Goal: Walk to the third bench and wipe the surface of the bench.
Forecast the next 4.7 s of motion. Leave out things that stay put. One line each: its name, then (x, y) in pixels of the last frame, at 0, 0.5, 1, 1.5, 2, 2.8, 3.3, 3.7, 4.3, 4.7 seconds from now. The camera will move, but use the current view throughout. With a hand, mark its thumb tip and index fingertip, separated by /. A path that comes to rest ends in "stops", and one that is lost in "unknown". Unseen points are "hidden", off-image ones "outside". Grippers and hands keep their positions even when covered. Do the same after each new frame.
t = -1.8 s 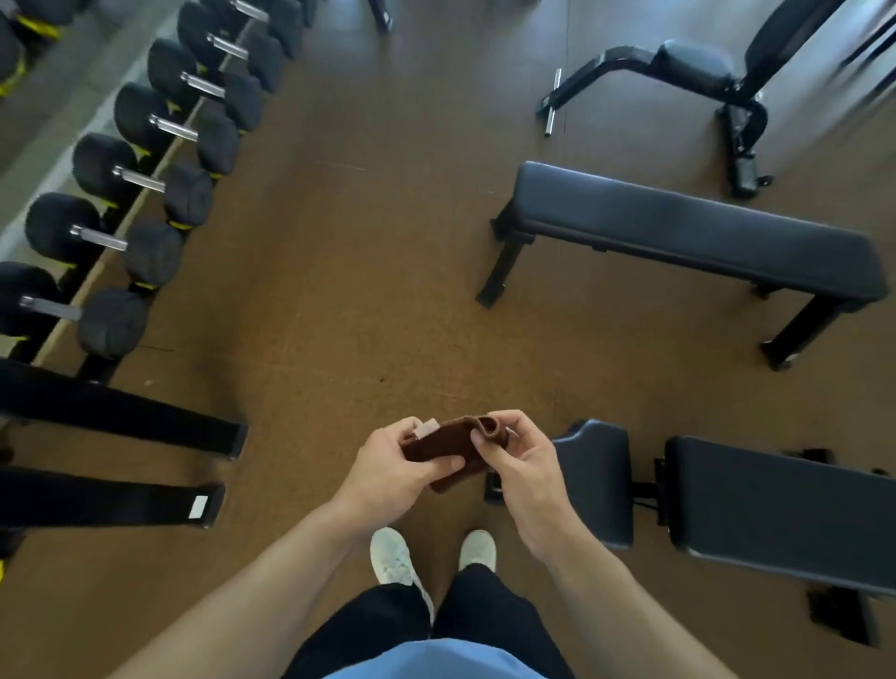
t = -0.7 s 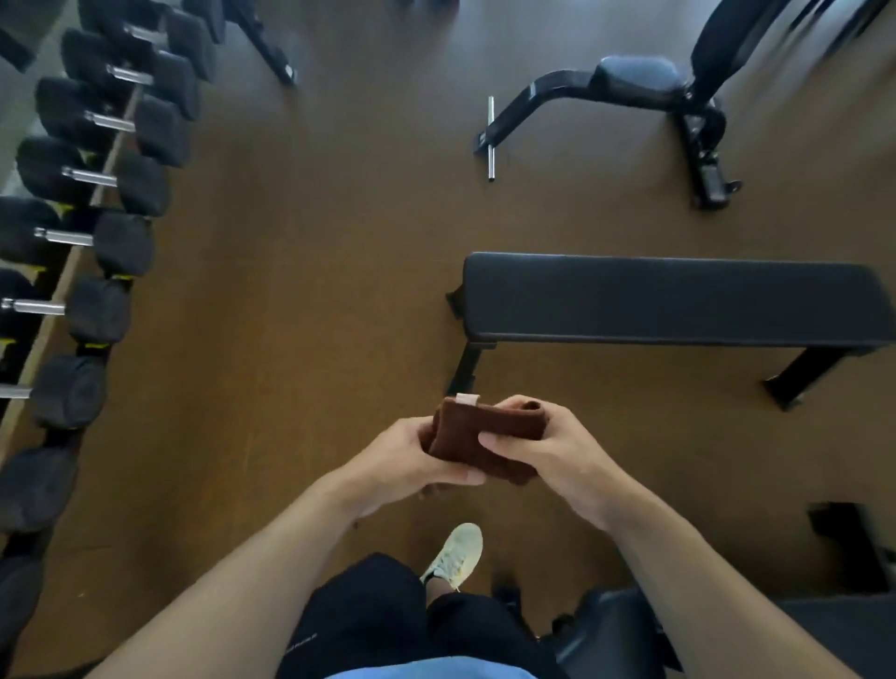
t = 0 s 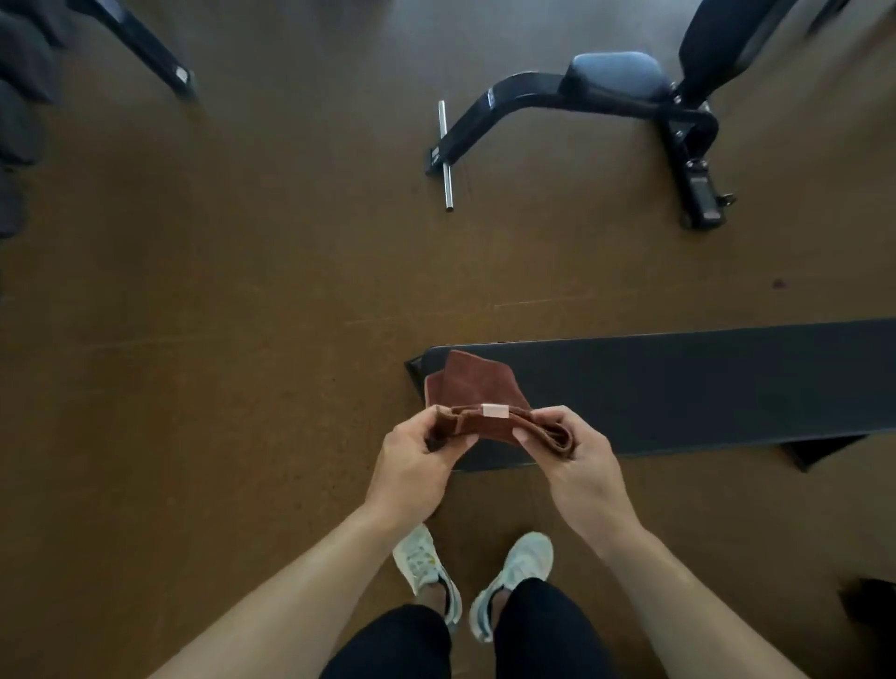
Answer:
brown cleaning cloth: (484, 400) (482, 413) (451, 360) (471, 358) (519, 345) (556, 419) (481, 369) (524, 449) (621, 433) (604, 349)
left hand: (473, 435)/(480, 422) (456, 405)/(449, 392) (408, 382)/(394, 371) (449, 423)/(437, 366) (481, 452)/(456, 379) (485, 455)/(461, 379) (470, 473)/(406, 439) (469, 472)/(452, 423) (609, 450)/(563, 383) (612, 453)/(566, 385)
right hand: (517, 434)/(517, 427) (499, 392)/(515, 370) (430, 362)/(435, 335) (461, 360)/(466, 331) (512, 339)/(520, 317) (553, 441)/(546, 403) (467, 373)/(477, 344) (527, 473)/(512, 439) (616, 451)/(612, 414) (601, 348)/(597, 321)

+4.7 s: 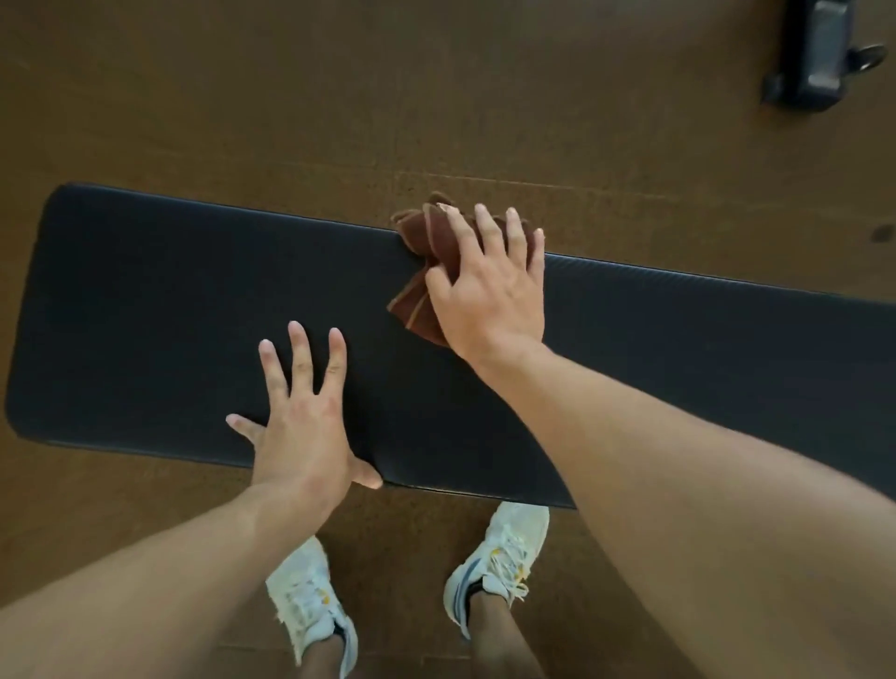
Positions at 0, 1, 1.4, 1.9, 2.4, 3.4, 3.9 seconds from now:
brown cleaning cloth: (451, 269) (474, 365) (235, 400) (614, 359) (659, 444) (827, 375) (857, 331)
left hand: (388, 479)/(331, 326) (384, 466)/(320, 334) (212, 502)/(123, 460) (536, 451)/(510, 360) (599, 448)/(592, 348) (738, 481)/(667, 358) (727, 482)/(677, 357)
right hand: (438, 265)/(454, 205) (470, 381)/(455, 306) (202, 463)/(167, 408) (593, 359)/(616, 292) (649, 475)/(635, 409) (810, 390)/(823, 323) (847, 316)/(877, 281)

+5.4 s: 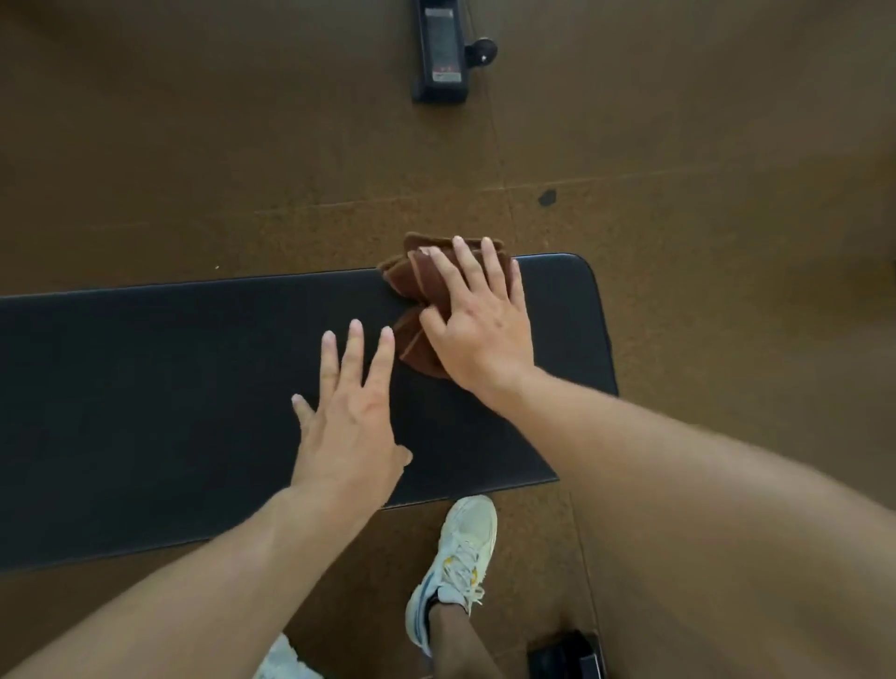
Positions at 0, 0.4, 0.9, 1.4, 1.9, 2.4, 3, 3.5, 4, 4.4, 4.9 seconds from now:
brown cleaning cloth: (441, 301) (505, 392) (563, 314) (505, 602) (409, 504) (572, 419) (566, 338) (544, 346) (170, 396) (277, 347) (558, 359)
left hand: (408, 446)/(380, 319) (484, 466)/(437, 336) (513, 456)/(440, 341) (451, 454)/(423, 387) (362, 430)/(388, 456) (474, 268)/(497, 267) (573, 337)/(583, 286) (540, 302)/(552, 255) (124, 380)/(141, 317) (258, 336)/(242, 275) (571, 331)/(591, 279)
right hand: (432, 304)/(438, 247) (486, 415)/(493, 347) (555, 313)/(581, 267) (524, 556)/(517, 551) (457, 468)/(412, 484) (718, 474)/(677, 464) (540, 387)/(583, 354) (506, 361)/(546, 321) (146, 451)/(175, 387) (285, 390)/(279, 335) (542, 373)/(590, 350)

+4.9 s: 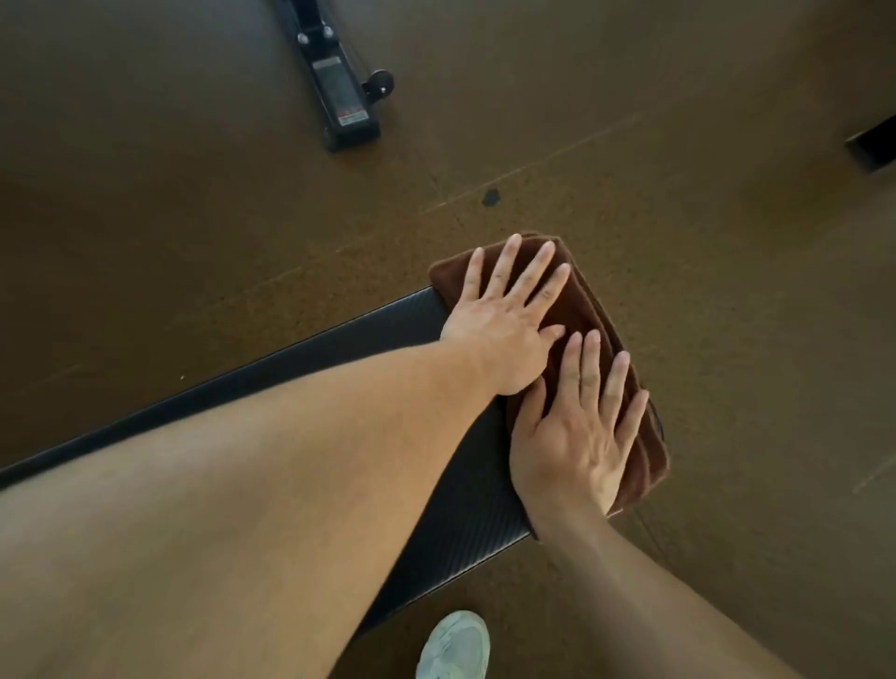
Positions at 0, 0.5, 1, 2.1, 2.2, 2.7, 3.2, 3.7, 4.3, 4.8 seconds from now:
brown cleaning cloth: (557, 357) (221, 528) outside (213, 568) (120, 620) outside outside outside outside outside
left hand: (560, 323)/(561, 262) (200, 537)/(207, 457) outside (188, 625)/(191, 527) (83, 678)/(82, 576) outside outside outside outside outside
right hand: (545, 379)/(587, 336) (210, 595)/(254, 514) outside (230, 641)/(261, 555) outside/(171, 592) outside outside outside outside/(31, 627) outside

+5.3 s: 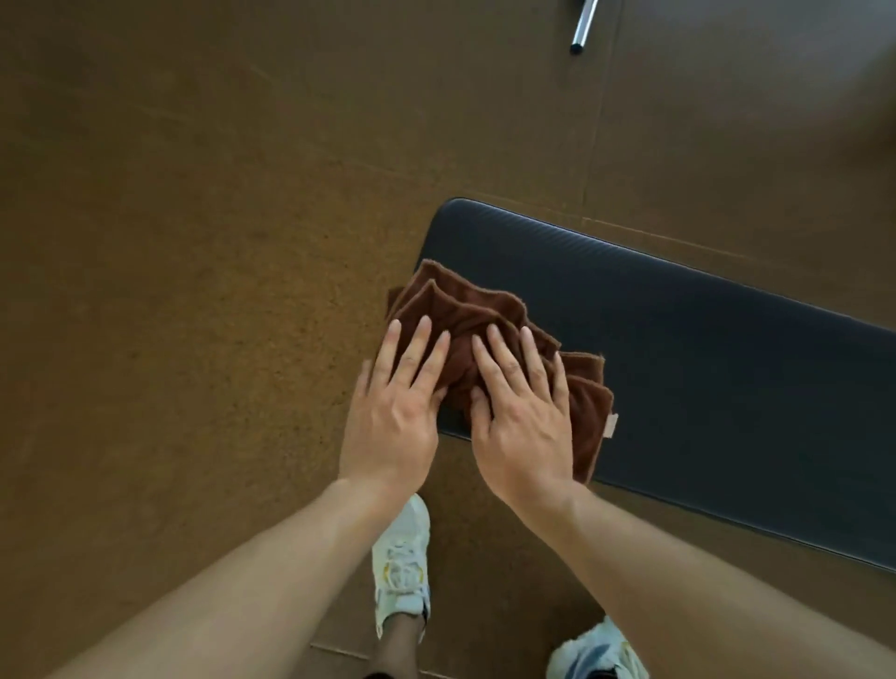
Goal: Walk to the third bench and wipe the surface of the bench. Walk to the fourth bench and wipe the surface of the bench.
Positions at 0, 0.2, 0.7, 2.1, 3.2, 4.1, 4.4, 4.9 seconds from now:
brown cleaning cloth: (490, 364) (442, 402) outside hidden hidden hidden hidden outside
left hand: (435, 388)/(440, 333) (372, 436)/(383, 387) outside unknown
right hand: (478, 385)/(478, 334) (435, 428)/(411, 395) unknown

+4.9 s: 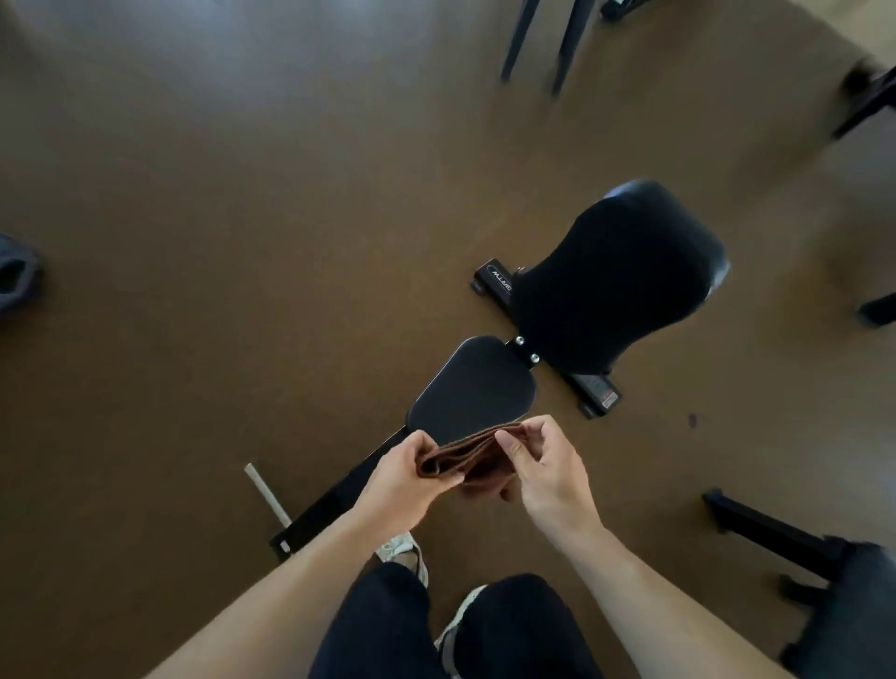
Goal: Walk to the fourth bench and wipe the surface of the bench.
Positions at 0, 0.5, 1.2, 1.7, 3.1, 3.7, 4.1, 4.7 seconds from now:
brown cleaning cloth: (476, 459) (454, 399) (443, 429) (446, 411) (411, 413) (492, 396) (501, 390) (496, 360)
left hand: (465, 479)/(442, 466) (446, 429)/(443, 425) (433, 407)/(431, 402) (415, 403)/(412, 385) (392, 389)/(377, 375) (451, 444)/(431, 374) stops
right hand: (502, 431)/(509, 439) (480, 413)/(487, 416) (471, 411)/(472, 420) (422, 415)/(451, 388) (397, 405)/(409, 400) (469, 396)/(506, 375) (479, 397)/(505, 372) (496, 353)/(510, 343)

